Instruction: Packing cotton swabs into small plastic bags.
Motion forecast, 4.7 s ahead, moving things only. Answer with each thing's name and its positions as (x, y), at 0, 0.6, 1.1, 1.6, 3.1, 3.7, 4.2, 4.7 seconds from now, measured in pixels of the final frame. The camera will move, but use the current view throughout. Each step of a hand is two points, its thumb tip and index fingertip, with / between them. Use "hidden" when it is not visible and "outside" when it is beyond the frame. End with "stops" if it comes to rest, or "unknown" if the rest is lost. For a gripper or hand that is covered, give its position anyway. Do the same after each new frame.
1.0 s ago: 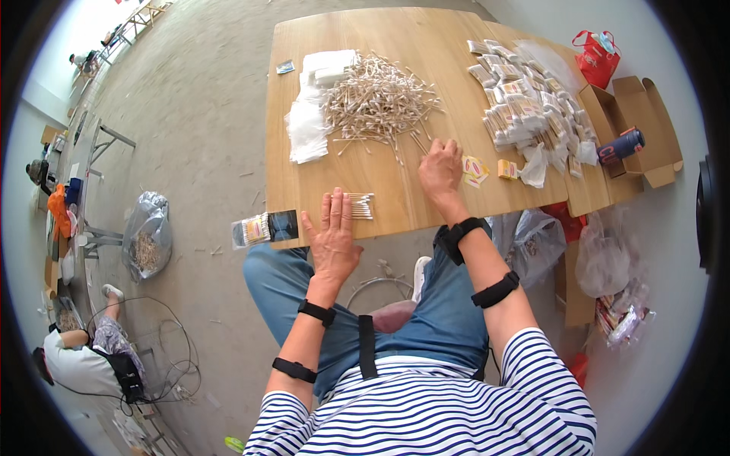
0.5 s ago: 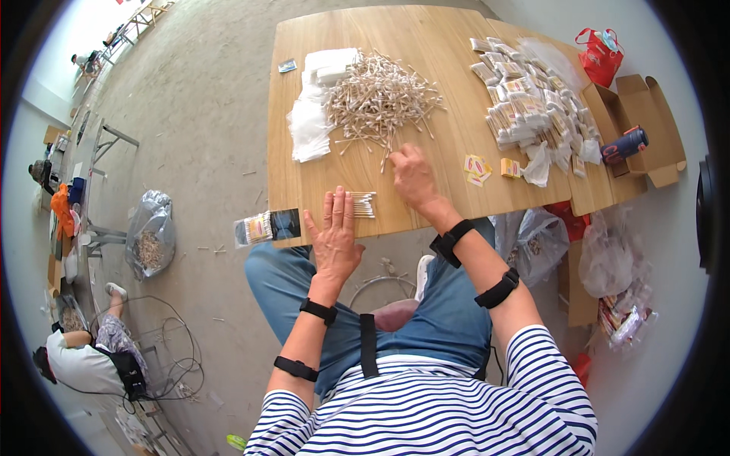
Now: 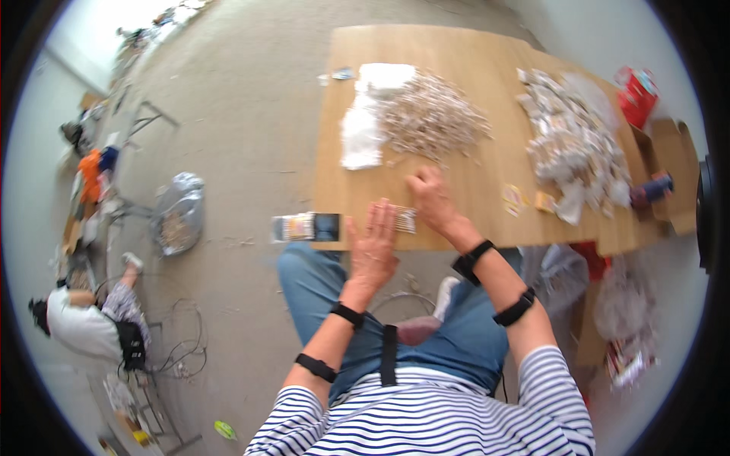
small aligned bunch of cotton swabs: (404, 219) (404, 219) (410, 223) (393, 217) (386, 219) stops
left hand: (396, 260)/(393, 207) (397, 250)/(400, 206) (399, 248)/(401, 205) (388, 253)/(383, 202) (381, 260)/(375, 216) (385, 260)/(378, 232) (382, 255)/(380, 224) (376, 254)/(376, 221)
right hand: (421, 188)/(415, 183) (438, 180)/(428, 166) (418, 251)/(415, 193) (408, 254)/(405, 204) (396, 240)/(394, 202) stops

